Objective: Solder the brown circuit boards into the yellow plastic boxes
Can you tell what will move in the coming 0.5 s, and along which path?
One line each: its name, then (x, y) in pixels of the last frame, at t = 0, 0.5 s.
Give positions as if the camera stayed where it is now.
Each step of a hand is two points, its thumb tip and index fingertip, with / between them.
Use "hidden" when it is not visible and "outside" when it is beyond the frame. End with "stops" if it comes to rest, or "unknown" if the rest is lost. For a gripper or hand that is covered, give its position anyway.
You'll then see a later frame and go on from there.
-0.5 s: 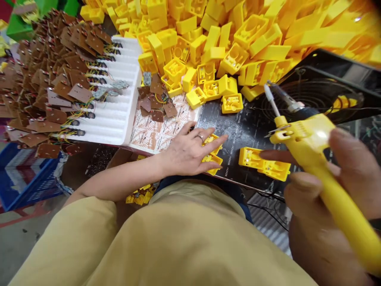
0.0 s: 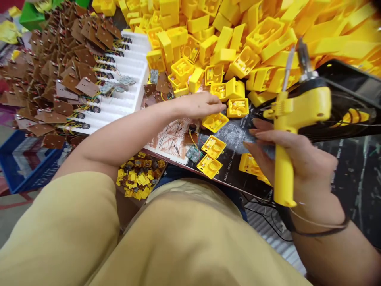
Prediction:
yellow soldering gun: (295, 115) (228, 96)
right hand: (245, 145)/(252, 136) (208, 130)/(210, 116)

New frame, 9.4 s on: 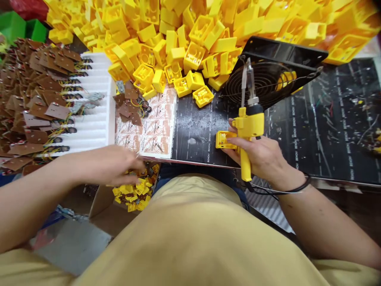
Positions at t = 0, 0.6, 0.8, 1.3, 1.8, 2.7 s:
yellow soldering gun: (248, 127) (253, 128) (243, 124) (248, 126) (242, 129) (208, 118)
yellow plastic box: (203, 96) (187, 139) (192, 142) (190, 141) (188, 141) (180, 144)
yellow plastic box: (225, 140) (213, 136) (212, 124) (207, 126) (203, 144) (197, 144)
yellow plastic box: (241, 144) (232, 141) (221, 142) (222, 143) (221, 145) hidden
left hand: (145, 173)/(145, 174) (193, 145)/(193, 128) (201, 148)/(208, 117) (205, 133)/(210, 118) (190, 154)/(199, 130) (135, 84)/(129, 90)
right hand: (226, 148)/(227, 143) (227, 152)/(228, 141) (220, 152)/(219, 138) (220, 153)/(223, 138) (217, 156)/(216, 139) (189, 156)/(189, 133)

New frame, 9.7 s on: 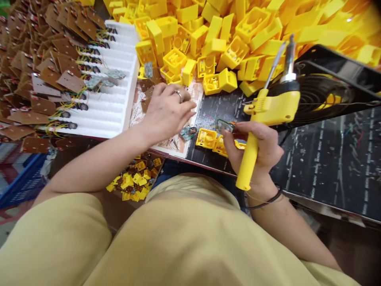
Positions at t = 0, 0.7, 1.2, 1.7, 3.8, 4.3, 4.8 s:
yellow soldering gun: (269, 111) (283, 125) (280, 155) (277, 184) (267, 172) (283, 160) (298, 148)
yellow plastic box: (206, 138) (206, 138) hidden hidden hidden hidden (213, 145)
brown circuit board with wires: (224, 126) (203, 106) (199, 107) stops
left hand: (192, 110)/(192, 110) (224, 131)/(219, 137) (210, 143)/(206, 146) (211, 141)/(207, 143) (221, 136)/(216, 139) (220, 135)/(212, 140) (224, 157)/(229, 135)
right hand: (222, 134)/(234, 128) (223, 161)/(241, 140) unknown

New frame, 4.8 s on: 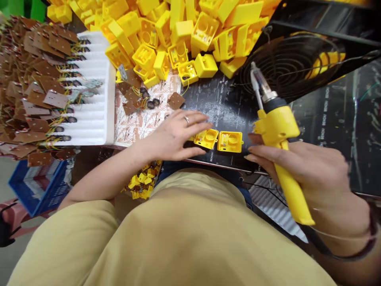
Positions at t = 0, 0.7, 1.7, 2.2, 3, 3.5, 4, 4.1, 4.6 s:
yellow soldering gun: (277, 129) (241, 118) hidden hidden (265, 152) (256, 162) (247, 160) (254, 160) (269, 153)
yellow plastic box: (192, 138) (167, 137) hidden hidden hidden hidden hidden hidden hidden
yellow plastic box: (207, 138) (186, 139) hidden hidden hidden hidden hidden hidden hidden
yellow plastic box: (230, 141) (207, 137) (208, 132) stops
left hand: (205, 149)/(210, 125) (186, 85)/(178, 90) (196, 131)/(190, 136) (197, 131)/(187, 135) (198, 129)/(190, 134) stops
right hand: (240, 156)/(245, 147) (211, 152)/(215, 136) unknown

